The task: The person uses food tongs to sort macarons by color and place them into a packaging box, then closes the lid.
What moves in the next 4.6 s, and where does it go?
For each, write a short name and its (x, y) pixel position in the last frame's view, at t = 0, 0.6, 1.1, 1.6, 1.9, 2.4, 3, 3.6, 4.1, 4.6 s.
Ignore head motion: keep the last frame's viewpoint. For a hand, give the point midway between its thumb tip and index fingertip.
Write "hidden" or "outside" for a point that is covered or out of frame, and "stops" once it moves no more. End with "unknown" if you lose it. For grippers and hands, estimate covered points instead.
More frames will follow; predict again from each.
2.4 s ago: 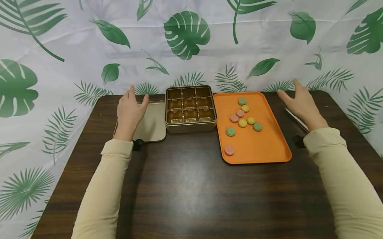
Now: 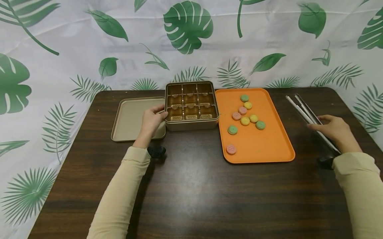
metal food tongs: (314, 124) (291, 114) (275, 123) (274, 124) (273, 123) (264, 106) (241, 100) (238, 102) (245, 102) (260, 108)
pink macaron: (236, 116) (236, 116) (236, 116) (236, 116) (236, 113) (229, 89) (209, 86) (207, 88) (204, 94) (204, 94)
right hand: (318, 120) (291, 115) (275, 123) (272, 124) (271, 121) (261, 105) (240, 100) (235, 100) (241, 98) (255, 106)

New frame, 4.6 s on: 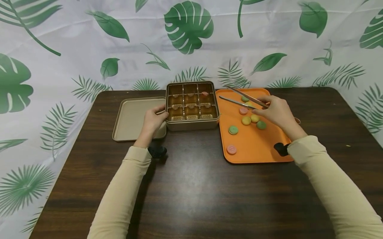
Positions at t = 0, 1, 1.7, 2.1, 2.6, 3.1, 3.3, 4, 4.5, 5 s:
metal food tongs: (260, 107) (280, 120) (279, 120) (279, 120) (278, 112) (260, 105) (252, 105) (241, 110) (241, 110) (245, 109)
pink macaron: (243, 110) (243, 110) (243, 110) (243, 109) (244, 95) (227, 87) (218, 89) (208, 98) (207, 104) (207, 104)
right hand: (256, 106) (275, 119) (274, 119) (274, 119) (274, 110) (257, 104) (248, 105) (239, 109) (238, 109) (242, 108)

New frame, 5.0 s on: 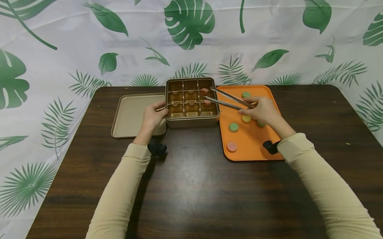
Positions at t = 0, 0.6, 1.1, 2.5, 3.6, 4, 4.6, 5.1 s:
metal food tongs: (245, 107) (260, 112) (272, 127) (276, 137) (262, 115) (255, 117) (253, 118) (260, 110)
pink macaron: (232, 146) (232, 146) (232, 146) (231, 142) (218, 103) (213, 106) (212, 109) (206, 113)
right hand: (242, 106) (255, 109) (265, 126) (268, 139) (255, 115) (250, 116) (248, 118) (255, 108)

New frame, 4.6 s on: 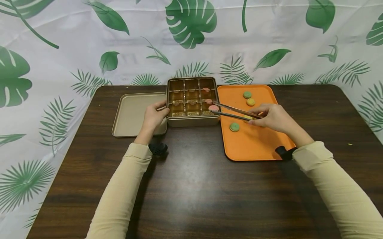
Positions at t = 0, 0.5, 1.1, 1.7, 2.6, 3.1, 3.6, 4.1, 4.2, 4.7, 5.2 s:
metal food tongs: (255, 118) (262, 110) (278, 109) (279, 109) (278, 103) (260, 96) (237, 95) (226, 98) (225, 98) (224, 100) (234, 96)
green macaron: (247, 94) (247, 94) (247, 94) (247, 95) (248, 84) (232, 74) (207, 76) (196, 82) (195, 83) (195, 84) (192, 91)
right hand: (250, 118) (257, 107) (274, 105) (275, 106) (273, 100) (257, 92) (235, 93) (223, 96) (223, 96) (221, 97) (230, 93)

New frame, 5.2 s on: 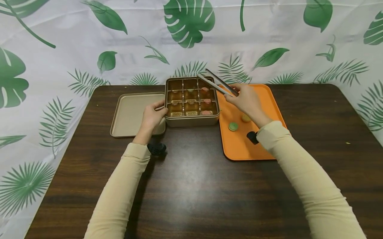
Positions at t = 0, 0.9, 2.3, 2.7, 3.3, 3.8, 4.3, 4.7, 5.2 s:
metal food tongs: (233, 95) (263, 109) (276, 132) (277, 131) (280, 126) (273, 114) (251, 104) (233, 106) (227, 107)
green macaron: (233, 126) (233, 126) (233, 126) (233, 126) (238, 119) (231, 101) (213, 88) (199, 94) (194, 96)
right hand: (229, 92) (257, 107) (268, 132) (270, 132) (273, 127) (266, 113) (245, 101) (230, 104) (224, 105)

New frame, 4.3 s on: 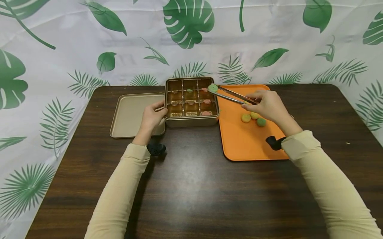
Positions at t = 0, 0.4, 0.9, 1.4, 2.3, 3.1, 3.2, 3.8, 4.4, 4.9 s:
metal food tongs: (251, 104) (233, 106) (227, 107) (229, 106) (284, 122) (304, 134) (304, 134) (308, 132) (290, 113) (256, 116)
green macaron: (213, 88) (199, 94) (194, 96) (191, 101) stops
green macaron: (261, 122) (261, 122) (261, 122) (261, 122) (261, 122) (261, 122) (261, 122) (265, 117) (254, 90) (218, 95)
right hand: (245, 102) (230, 104) (224, 106) (227, 105) (277, 120) (297, 133) (296, 133) (302, 130) (285, 111) (251, 113)

